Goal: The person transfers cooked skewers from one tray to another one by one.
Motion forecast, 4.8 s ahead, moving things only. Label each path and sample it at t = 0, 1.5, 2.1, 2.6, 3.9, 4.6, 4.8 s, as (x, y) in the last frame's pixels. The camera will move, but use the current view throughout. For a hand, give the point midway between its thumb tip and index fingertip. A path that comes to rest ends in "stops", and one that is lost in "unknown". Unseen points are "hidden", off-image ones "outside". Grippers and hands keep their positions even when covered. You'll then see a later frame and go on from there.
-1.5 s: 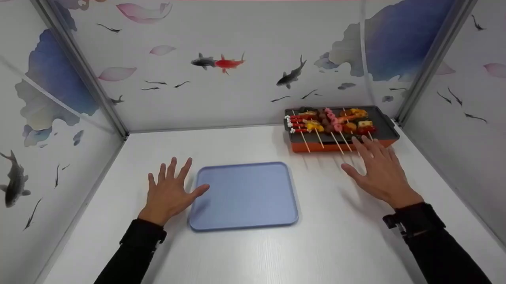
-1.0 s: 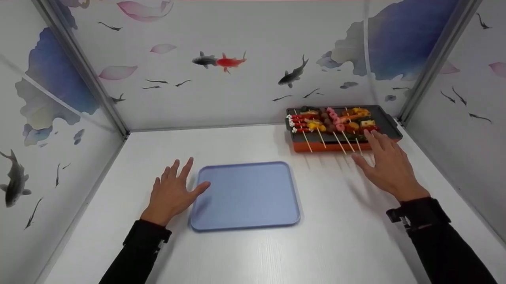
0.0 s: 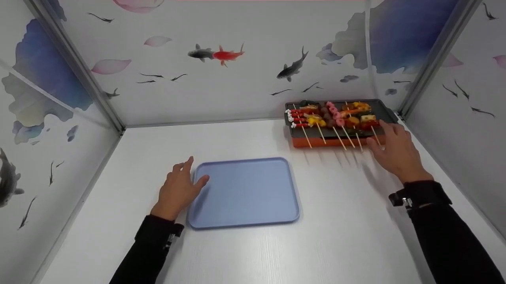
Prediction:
skewer with yellow, green, white and red pieces: (368, 118) (368, 118) (367, 118) (367, 118) (371, 117) (353, 116) (346, 117)
left hand: (204, 168) (204, 177) (200, 179) stops
right hand: (377, 132) (377, 137) (374, 139) (374, 140) (374, 139) (360, 140) (352, 142)

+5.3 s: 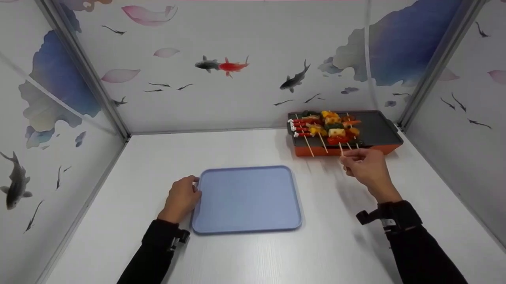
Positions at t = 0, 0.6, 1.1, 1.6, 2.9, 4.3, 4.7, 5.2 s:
skewer with yellow, green, white and red pieces: (337, 132) (323, 139) (306, 147) (291, 155) (242, 177) (210, 198) stops
right hand: (344, 158) (331, 165) (316, 174) (302, 183) (255, 204) (217, 229) (215, 230) (220, 224)

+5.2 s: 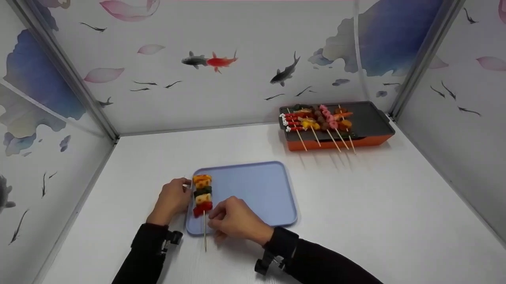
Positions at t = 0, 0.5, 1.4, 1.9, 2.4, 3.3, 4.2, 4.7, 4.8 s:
right hand: (214, 224) (224, 213) (257, 185) (275, 171) (299, 157) (338, 140) (349, 143) stops

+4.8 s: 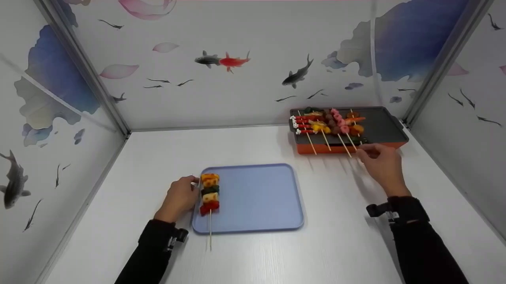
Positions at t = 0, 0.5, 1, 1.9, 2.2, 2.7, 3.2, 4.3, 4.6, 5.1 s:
shrimp and mushroom skewer: (357, 129) (358, 129) (358, 129) (359, 129) (359, 129) (363, 126) (359, 123) (331, 126) (323, 129) (312, 135)
right hand: (360, 150) (365, 150) (365, 152) (364, 151) (364, 152) (367, 149) (364, 147) (339, 152) (331, 156) (322, 162)

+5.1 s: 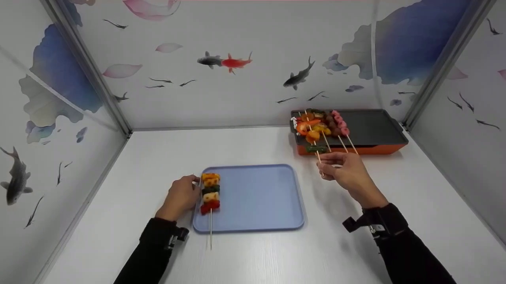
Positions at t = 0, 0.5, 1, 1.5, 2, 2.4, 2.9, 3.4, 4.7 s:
shrimp and mushroom skewer: (313, 136) (301, 143) (288, 154) (277, 161) (269, 167) (258, 173) (246, 181) (235, 188) (227, 194)
right hand: (322, 163) (311, 172) (301, 181) (290, 189) (282, 196) (272, 201) (261, 209) (250, 216) (231, 226)

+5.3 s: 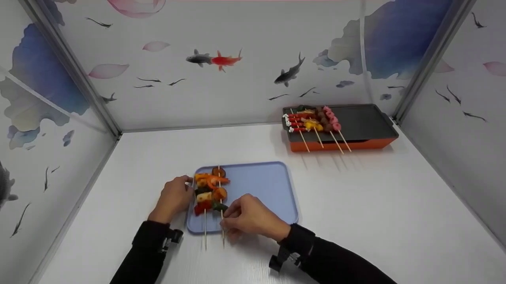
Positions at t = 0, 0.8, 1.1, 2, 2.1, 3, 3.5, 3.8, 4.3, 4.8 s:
right hand: (228, 222) (233, 212) (235, 208) (243, 194) (245, 192) (266, 178) (282, 167) (292, 162) (310, 152) (326, 142)

